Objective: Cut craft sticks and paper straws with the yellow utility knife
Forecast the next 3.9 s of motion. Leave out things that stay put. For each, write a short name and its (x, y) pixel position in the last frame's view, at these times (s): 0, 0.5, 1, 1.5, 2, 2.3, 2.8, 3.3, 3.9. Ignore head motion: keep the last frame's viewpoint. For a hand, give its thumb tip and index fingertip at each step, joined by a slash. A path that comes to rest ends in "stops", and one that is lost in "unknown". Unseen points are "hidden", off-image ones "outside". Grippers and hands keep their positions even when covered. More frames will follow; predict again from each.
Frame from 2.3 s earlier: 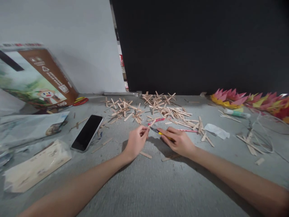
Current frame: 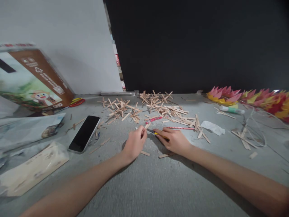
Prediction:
left hand: (147, 131)/(146, 136) (147, 130)/(146, 135) (147, 130)/(146, 134) (146, 126)/(147, 126) (147, 126)/(145, 128) (146, 125)/(145, 129) (147, 125)/(144, 128) (147, 125)/(145, 129) (149, 128)/(150, 130)

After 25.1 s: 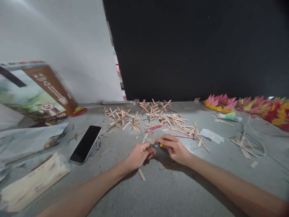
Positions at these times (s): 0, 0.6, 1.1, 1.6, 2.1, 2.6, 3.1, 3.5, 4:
left hand: (155, 148)/(152, 156) (154, 146)/(152, 156) (156, 148)/(151, 158) (155, 146)/(151, 156) (153, 142)/(152, 141) (152, 141)/(147, 143) (150, 140)/(147, 141) (150, 139)/(149, 139) (150, 139)/(148, 142)
right hand: (165, 144)/(154, 143) (166, 144)/(155, 142) (166, 145)/(155, 143) (165, 144)/(155, 142) (163, 145)/(155, 142) (165, 144)/(157, 137) (164, 146)/(156, 139) stops

